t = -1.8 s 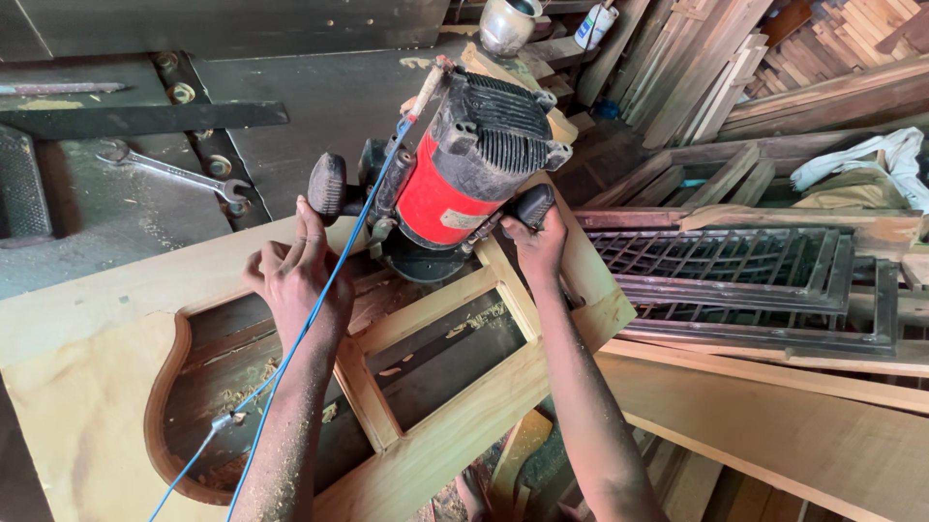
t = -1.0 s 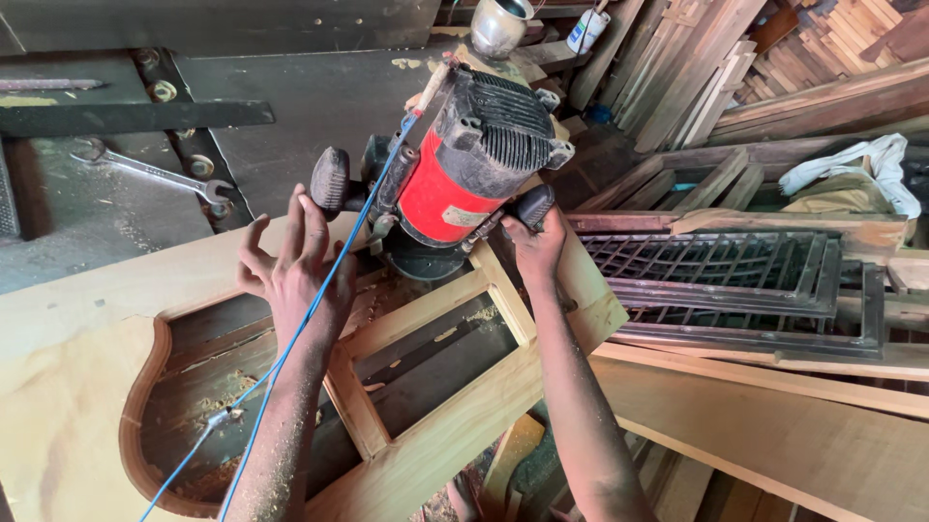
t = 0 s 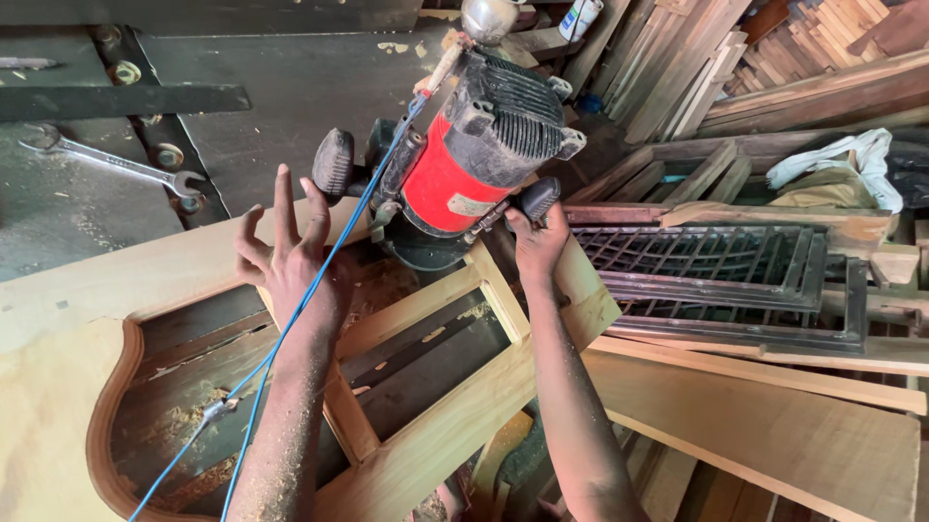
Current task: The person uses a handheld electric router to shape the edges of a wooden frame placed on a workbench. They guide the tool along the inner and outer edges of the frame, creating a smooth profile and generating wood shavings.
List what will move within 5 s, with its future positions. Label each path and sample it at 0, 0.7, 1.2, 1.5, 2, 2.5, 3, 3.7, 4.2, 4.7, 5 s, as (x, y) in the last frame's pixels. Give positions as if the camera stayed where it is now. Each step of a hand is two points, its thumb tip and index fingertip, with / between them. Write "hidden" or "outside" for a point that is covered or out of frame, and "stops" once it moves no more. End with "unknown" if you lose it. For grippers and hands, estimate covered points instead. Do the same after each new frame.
red and black electric router: (463, 157) (471, 156) (473, 155) (476, 151) (481, 153) (474, 159) (466, 161) (486, 151) stops
left hand: (328, 268)/(317, 184) (339, 243)/(325, 178) (331, 249)/(329, 177) (317, 251)/(331, 178) (332, 244)/(338, 177) (331, 237)/(327, 162) (345, 215)/(322, 141) (382, 200)/(364, 170) (393, 192)/(378, 160) (396, 194)/(374, 162) (400, 195)/(373, 166)
right hand: (509, 209)/(527, 197) (515, 205)/(530, 196) (516, 203)/(532, 193) (518, 203)/(532, 194) (521, 204)/(534, 195) (513, 221)/(530, 209) (512, 221)/(527, 210) (528, 180)/(529, 167) stops

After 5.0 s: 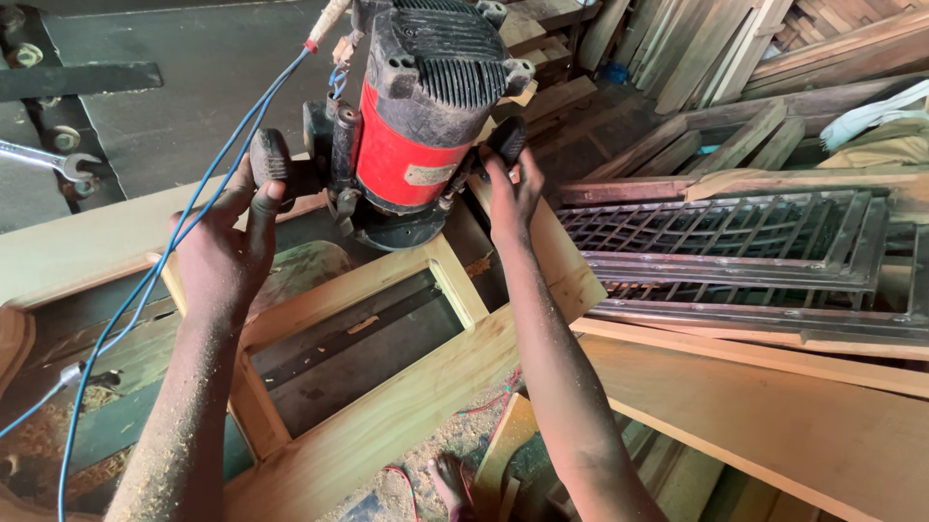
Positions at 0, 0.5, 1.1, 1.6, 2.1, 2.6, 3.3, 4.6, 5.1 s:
red and black electric router: (417, 125) (422, 130) (422, 136) (405, 150) (396, 150) (392, 146) (389, 140) (398, 154) (395, 156)
left hand: (279, 181)/(250, 148) (282, 189)/(246, 161) (278, 199)/(258, 170) (267, 210)/(241, 186) (267, 218)/(240, 191) (265, 217)/(238, 195) (269, 220)/(240, 199) (277, 229)/(247, 210) (269, 215)/(240, 196)
right hand: (491, 156)/(493, 141) (493, 153)/(497, 144) (492, 158)/(495, 147) (482, 170)/(487, 161) (468, 169)/(491, 162) (467, 162)/(491, 156) (466, 161)/(496, 157) (473, 166)/(483, 161) (480, 173)/(495, 168)

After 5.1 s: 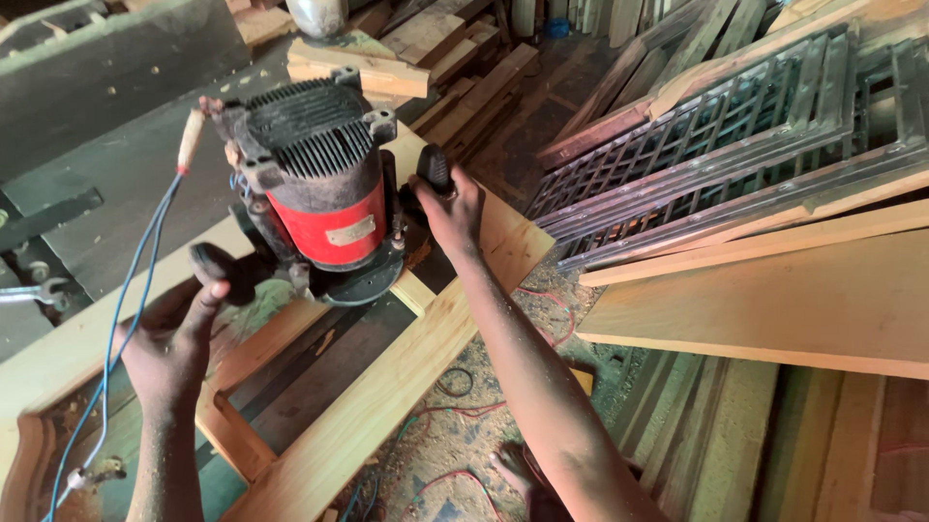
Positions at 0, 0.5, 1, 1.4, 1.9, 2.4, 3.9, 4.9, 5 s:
red and black electric router: (324, 199) (325, 209) (337, 209) (331, 213) (328, 216) (322, 219) (305, 244) (292, 248) (290, 250)
left hand: (223, 285)/(204, 278) (212, 251)/(212, 232) (229, 247)/(213, 227) (222, 253)/(200, 226) (218, 263)/(197, 235) (214, 269)/(193, 243) (184, 297)/(180, 291) (172, 298)/(170, 288) (170, 301)/(166, 288)
right hand: (416, 183)/(432, 172) (421, 224)/(445, 221) (419, 242)/(440, 235) (418, 245)/(437, 238) (415, 248)/(430, 238) (407, 255)/(423, 246) (402, 273)/(415, 263) (390, 277)/(408, 265) (391, 280)/(407, 262)

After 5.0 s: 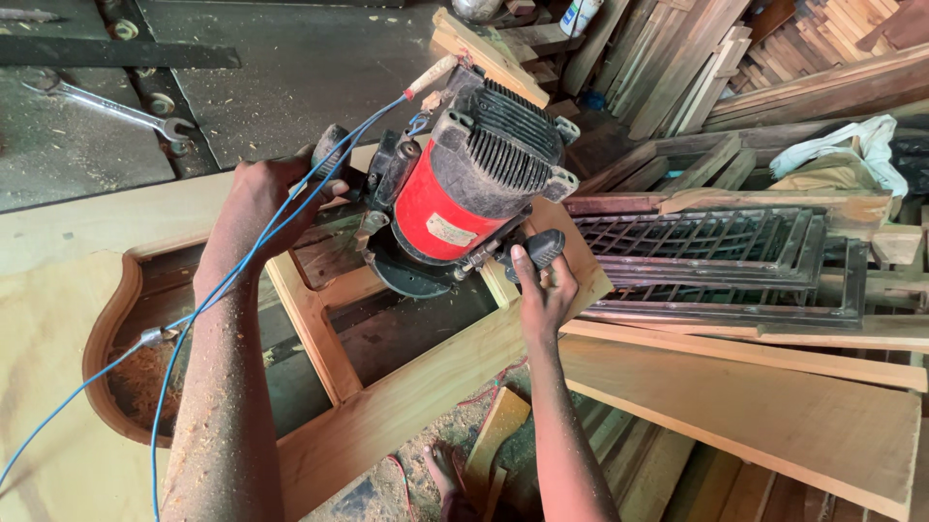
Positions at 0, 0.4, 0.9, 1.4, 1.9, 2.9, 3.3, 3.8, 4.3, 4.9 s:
red and black electric router: (459, 190) (453, 191) (446, 192) (438, 189) (430, 189) (424, 195) (419, 197) (410, 200) (407, 202) (401, 203)
left hand: (343, 184)/(330, 168) (337, 187)/(323, 170) (327, 191)/(309, 174) (316, 191)/(293, 186) (307, 189)/(285, 182) (292, 191)/(278, 179) (292, 190)/(273, 180) (287, 193)/(267, 181) (280, 195)/(270, 180) (275, 197)/(255, 188)
right hand: (519, 252)/(527, 243) (513, 255)/(527, 232) (507, 256)/(522, 233) (500, 254)/(518, 230) (495, 261)/(514, 237) (489, 266)/(511, 235) (490, 268)/(498, 259) (483, 273)/(492, 265) (478, 274)/(488, 265) (476, 273)/(485, 267)

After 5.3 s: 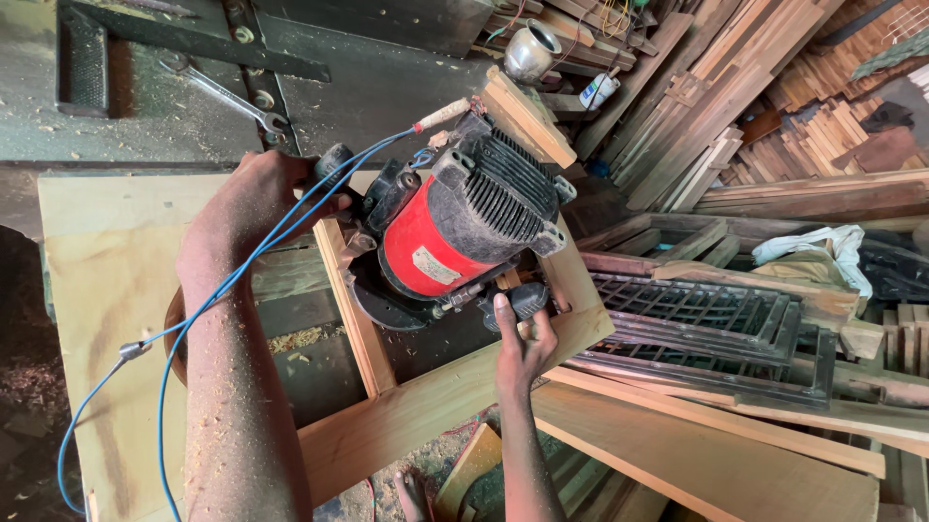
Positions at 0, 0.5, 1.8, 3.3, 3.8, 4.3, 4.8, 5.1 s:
red and black electric router: (449, 226) (447, 227) (436, 234) (428, 238) (441, 242) (424, 244) (439, 243) (429, 230)
left hand: (342, 202)/(320, 194) (344, 202)/(315, 193) (338, 213)/(311, 188) (333, 199)/(311, 183) (333, 221)/(311, 192) (300, 269)/(270, 225) (348, 289)/(308, 234) (355, 275)/(311, 224)
right hand: (502, 300)/(508, 294) (501, 302)/(507, 294) (497, 307)/(503, 302) (482, 328)/(487, 320) (502, 324)/(508, 307) (488, 288)/(501, 296) (499, 278)/(492, 261) (484, 260)/(487, 255)

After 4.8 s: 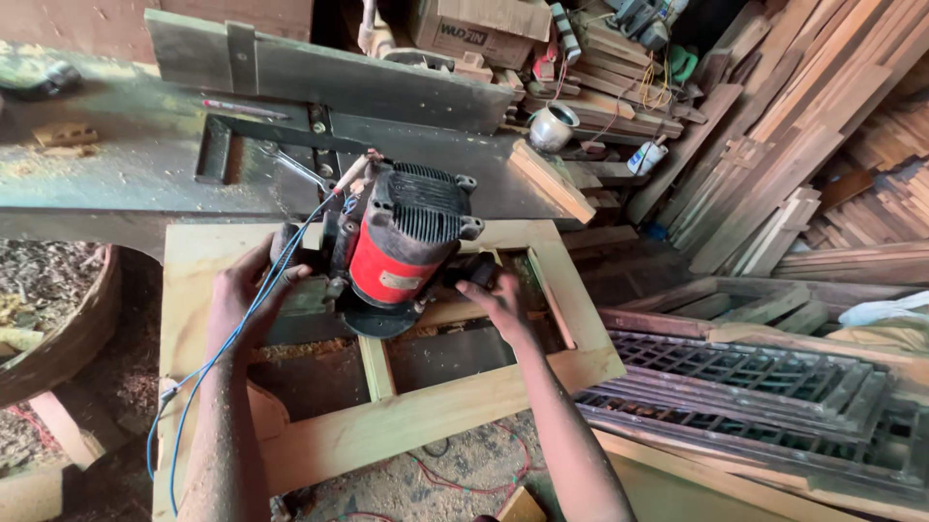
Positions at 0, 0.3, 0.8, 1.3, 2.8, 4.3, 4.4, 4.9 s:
red and black electric router: (399, 246) (399, 240) (410, 251) (413, 267) (397, 215) (421, 205) (422, 204) (429, 203)
left hand: (306, 267)/(285, 227) (314, 257)/(288, 221) (312, 264)/(292, 248) (307, 296)/(293, 264) (297, 235)/(280, 201) (321, 236)/(297, 217) (321, 235)/(299, 214) (325, 235)/(316, 219)
right hand: (463, 285)/(465, 274) (462, 275)/(473, 275) (473, 276)/(478, 274) (475, 288)/(479, 288) (457, 251)/(462, 246) (478, 233)/(482, 223) (478, 232)/(481, 220) (486, 226)/(488, 219)

